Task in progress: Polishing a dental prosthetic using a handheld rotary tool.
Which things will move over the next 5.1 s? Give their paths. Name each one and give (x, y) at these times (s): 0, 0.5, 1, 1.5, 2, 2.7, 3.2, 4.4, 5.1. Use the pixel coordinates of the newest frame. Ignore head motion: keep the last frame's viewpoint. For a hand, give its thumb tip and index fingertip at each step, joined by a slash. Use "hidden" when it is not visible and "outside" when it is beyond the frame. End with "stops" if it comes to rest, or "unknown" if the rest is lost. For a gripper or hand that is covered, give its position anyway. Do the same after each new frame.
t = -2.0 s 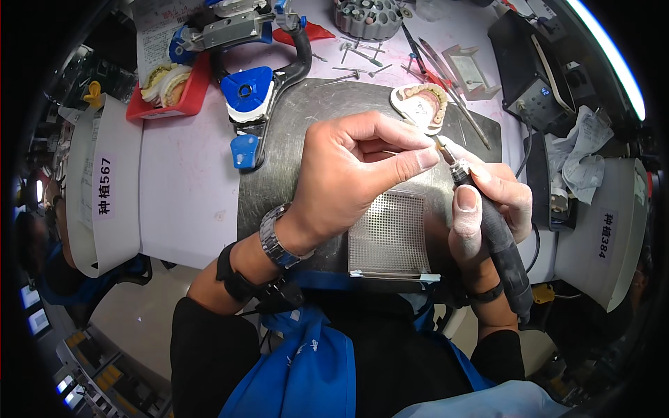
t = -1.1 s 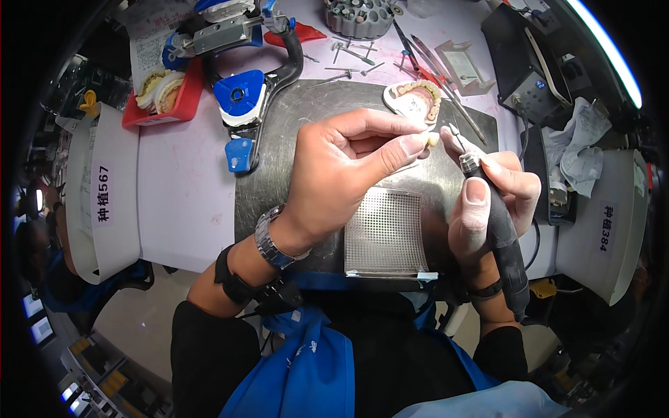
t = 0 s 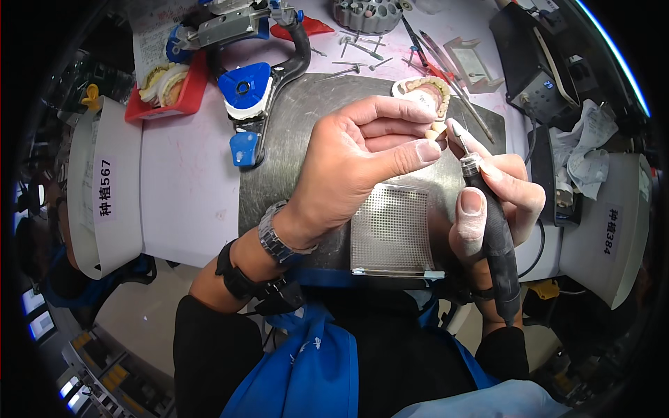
left hand: (422, 149)/(427, 113) (427, 156)/(424, 123) (428, 157)/(422, 129) (428, 155)/(424, 129) (426, 156)/(423, 130) (427, 160)/(425, 137) (424, 157)/(423, 133) (422, 149)/(421, 140) (424, 150)/(424, 131)
right hand: (457, 197)/(496, 170) (449, 201)/(486, 178) (446, 204)/(484, 184) (453, 208)/(486, 187) (451, 208)/(484, 185) (453, 203)/(490, 182) (457, 194)/(490, 171) (452, 186)/(478, 165) (454, 185)/(483, 164)

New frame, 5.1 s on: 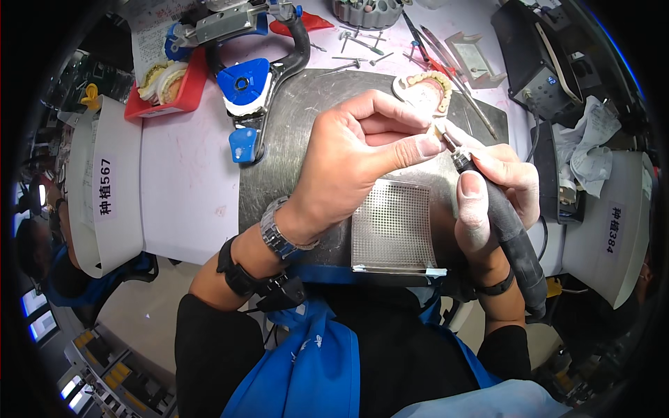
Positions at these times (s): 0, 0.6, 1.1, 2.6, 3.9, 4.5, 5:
black rotary handpiece: (507, 226) (504, 222) (503, 219) (501, 231) (507, 227) (487, 237) (498, 225)
left hand: (425, 145)/(424, 125) (426, 150)/(426, 127) (428, 145)/(431, 129) (417, 137)/(425, 122) (424, 143)/(431, 121) (416, 123)/(429, 114) (418, 137)/(429, 116)
right hand: (456, 180)/(484, 159) (454, 181)/(484, 158) (465, 179)/(484, 162) (447, 183)/(470, 165) (461, 184)/(488, 163) (439, 195)/(476, 173) (452, 178)/(486, 153)

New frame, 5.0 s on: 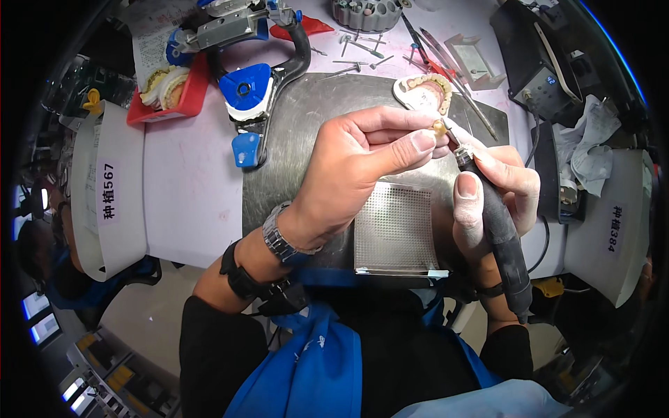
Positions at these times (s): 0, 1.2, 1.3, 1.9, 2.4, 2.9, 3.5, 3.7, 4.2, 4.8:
left hand: (421, 141)/(432, 120) (427, 145)/(434, 129) (427, 144)/(435, 130) (424, 139)/(432, 129) (422, 140)/(434, 128) (429, 146)/(438, 135) (429, 152)/(436, 133) (433, 151)/(437, 133) (426, 146)/(432, 130) (421, 136)/(428, 128)
right hand: (455, 182)/(488, 157) (458, 187)/(490, 165) (457, 189)/(488, 165) (462, 191)/(491, 169) (463, 194)/(497, 168) (463, 193)/(497, 168) (471, 197)/(494, 174) (474, 195)/(491, 172) (464, 188)/(493, 169) (462, 190)/(491, 170)

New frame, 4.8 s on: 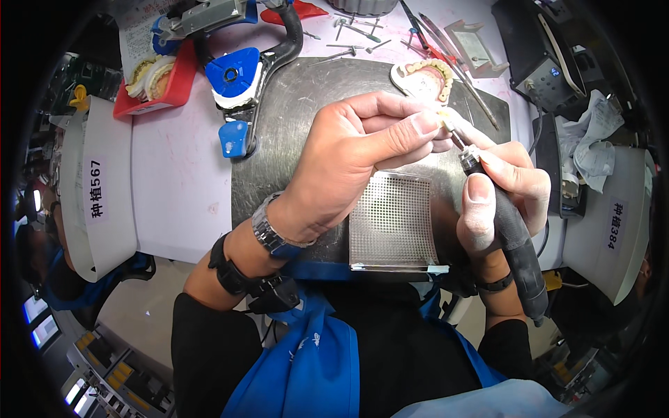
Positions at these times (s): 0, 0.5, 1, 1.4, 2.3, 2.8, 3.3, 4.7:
black rotary handpiece: (511, 227) (511, 226) (542, 186) (542, 180) (492, 146) (494, 184) (504, 193) (510, 195)
small tooth-colored dental prosthetic: (443, 118) (442, 119) (387, 82) (399, 92) hidden hidden hidden hidden
plaster dental model with pink gums and teeth: hidden hidden (403, 129) (403, 129) (403, 125) (404, 112) (413, 136) (431, 125)
left hand: (421, 123)/(427, 114) (421, 127)/(428, 119) (387, 84)/(389, 69) (399, 100)/(389, 88) (399, 126)/(393, 83) (415, 139)/(415, 72) (399, 152)/(432, 95) (439, 159)/(428, 94)
right hand: (464, 181)/(496, 161) (462, 178)/(488, 158) (517, 133)/(511, 119) (517, 115)/(507, 107) (454, 108)/(459, 91) (439, 143)/(471, 113) (449, 157)/(493, 142) (451, 158)/(499, 132)

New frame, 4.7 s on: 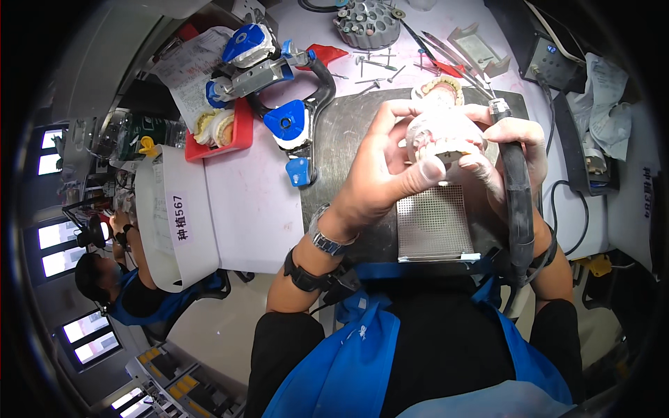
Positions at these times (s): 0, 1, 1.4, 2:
black rotary handpiece: (516, 183) (544, 179) (530, 216) (513, 220)
plaster dental model with pink gums and teeth: (444, 138) (425, 136) (428, 140) (433, 151)
left hand: (442, 167)/(432, 115) (449, 176)/(415, 104) (456, 181)/(427, 111) (444, 178)/(431, 121)
right hand: (463, 162)/(495, 131) (517, 136)/(513, 103) (492, 190)/(514, 155) (490, 203)/(506, 174)

